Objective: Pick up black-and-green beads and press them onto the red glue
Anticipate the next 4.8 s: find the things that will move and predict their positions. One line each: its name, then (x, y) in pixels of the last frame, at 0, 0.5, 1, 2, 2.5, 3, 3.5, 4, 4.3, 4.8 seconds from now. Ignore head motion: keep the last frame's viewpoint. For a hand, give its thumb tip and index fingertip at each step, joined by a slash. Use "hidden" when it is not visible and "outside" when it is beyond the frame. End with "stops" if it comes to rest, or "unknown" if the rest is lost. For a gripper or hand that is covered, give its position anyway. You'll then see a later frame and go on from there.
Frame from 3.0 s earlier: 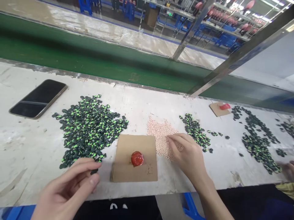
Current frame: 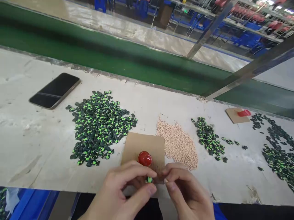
black-and-green plastic piece: (149, 180) (133, 164) (132, 164) (159, 180) (158, 183) hidden hidden hidden hidden hidden
tiny pink bead: (166, 181) (152, 165) (154, 165) (162, 180) hidden hidden hidden hidden hidden hidden
black-and-green plastic piece: hidden hidden hidden hidden hidden hidden (109, 146) (136, 159) hidden hidden
tiny pink bead: hidden hidden hidden hidden hidden hidden hidden (188, 143) (186, 169) (177, 177)
left hand: (150, 184)/(161, 182) (131, 165)/(138, 163) (131, 168)/(139, 165) (159, 184)/(162, 180) (163, 183)/(155, 182) (106, 155)/(113, 150) (106, 151)/(110, 147) (133, 158)/(134, 161) (171, 172)/(186, 178) (164, 173)/(177, 182)
right hand: (167, 178)/(165, 186) (156, 165)/(151, 167) (158, 165)/(153, 167) (161, 178)/(162, 182) (155, 184)/(154, 182) (207, 154)/(211, 155) (180, 144)/(173, 143) (189, 143)/(186, 145) (188, 164)/(191, 169) (178, 173)/(179, 173)

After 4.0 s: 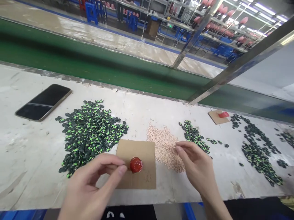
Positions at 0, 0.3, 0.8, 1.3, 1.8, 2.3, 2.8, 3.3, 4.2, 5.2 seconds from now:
black-and-green plastic piece: (126, 166) hidden hidden hidden (123, 174) (128, 177) (144, 185) (145, 189) (160, 181) hidden
tiny pink bead: (175, 147) (171, 171) (162, 179) (151, 189) (143, 171) (149, 173) (151, 186) hidden hidden hidden
left hand: (123, 165)/(123, 168) (158, 175)/(171, 179) (152, 177)/(162, 185) (141, 187)/(147, 191) (120, 175)/(126, 174) (126, 179)/(131, 175) (142, 183)/(144, 182) (144, 188)/(145, 188) (145, 178)/(150, 174) (126, 121)/(128, 121)
right hand: (176, 146)/(174, 148) (172, 166)/(176, 171) (163, 175)/(164, 176) (151, 185)/(150, 191) (147, 169)/(141, 174) (151, 171)/(147, 175) (151, 183)/(151, 188) (149, 185)/(145, 192) (162, 180)/(162, 181) (171, 146)/(165, 149)

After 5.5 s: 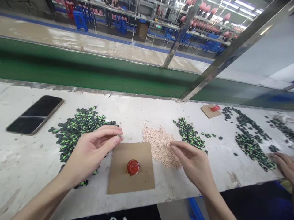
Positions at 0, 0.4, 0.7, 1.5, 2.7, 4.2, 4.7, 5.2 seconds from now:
black-and-green plastic piece: (120, 136) (123, 148) (125, 157) (132, 184) (140, 184) (193, 145) hidden hidden
tiny pink bead: hidden (167, 176) (161, 178) (150, 181) (148, 182) hidden hidden hidden
left hand: (121, 137)/(124, 140) (155, 176)/(165, 182) (148, 181)/(159, 179) (134, 187)/(137, 185) (140, 186)/(142, 182) (108, 147)/(117, 142) (116, 139)/(122, 135) (115, 135)/(117, 138)
right hand: (172, 147)/(169, 148) (170, 177)/(168, 174) (162, 180)/(164, 175) (150, 181)/(148, 187) (148, 182)/(146, 184) (193, 144)/(192, 145) unknown

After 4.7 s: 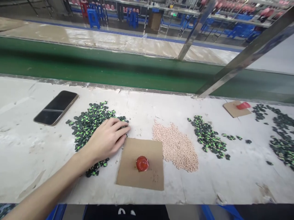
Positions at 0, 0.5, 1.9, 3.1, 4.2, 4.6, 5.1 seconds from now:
black-and-green plastic piece: hidden hidden hidden (126, 171) (150, 186) (151, 192) (191, 151)
tiny pink bead: hidden hidden (160, 181) (150, 170) (157, 186) hidden hidden
left hand: (126, 134)/(131, 130) (125, 129)/(127, 133) (151, 181)/(160, 189) (125, 171)/(129, 172) (148, 186)/(149, 183) (150, 188)/(152, 191) (123, 146)/(133, 142)

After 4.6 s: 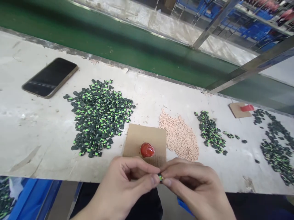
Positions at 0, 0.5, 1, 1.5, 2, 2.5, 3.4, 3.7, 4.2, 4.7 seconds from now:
black-and-green plastic piece: (161, 178) (198, 142) hidden hidden hidden hidden hidden hidden hidden hidden
black-and-green plastic piece: hidden hidden hidden (128, 112) (166, 165) (151, 162) (133, 159) (133, 160) (161, 170) (160, 174)
tiny pink bead: hidden hidden hidden hidden (181, 167) (169, 170) (155, 156) (156, 156) (168, 171) hidden
left hand: (159, 174)/(161, 177) (130, 130)/(140, 128) (122, 118)/(131, 124) (127, 111)/(129, 114) (171, 168)/(175, 170) (172, 171)/(167, 177) (129, 159)/(137, 160) (131, 162)/(137, 162) (166, 173)/(160, 166) (163, 175)/(161, 173)
right hand: (161, 175)/(160, 185) (199, 148)/(197, 145) (188, 136)/(184, 132) (190, 136)/(185, 137) (176, 168)/(182, 170) (166, 171)/(169, 175) (158, 156)/(154, 158) (159, 158)/(155, 159) (166, 171)/(168, 173) (161, 173)/(159, 178)

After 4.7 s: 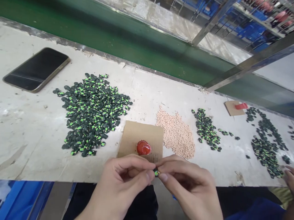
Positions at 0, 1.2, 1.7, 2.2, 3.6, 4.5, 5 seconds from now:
black-and-green plastic piece: (156, 173) hidden (214, 137) hidden hidden hidden hidden
black-and-green plastic piece: hidden hidden hidden (115, 113) hidden (130, 152) (127, 150)
tiny pink bead: hidden hidden hidden hidden (167, 165) (154, 154) (151, 154)

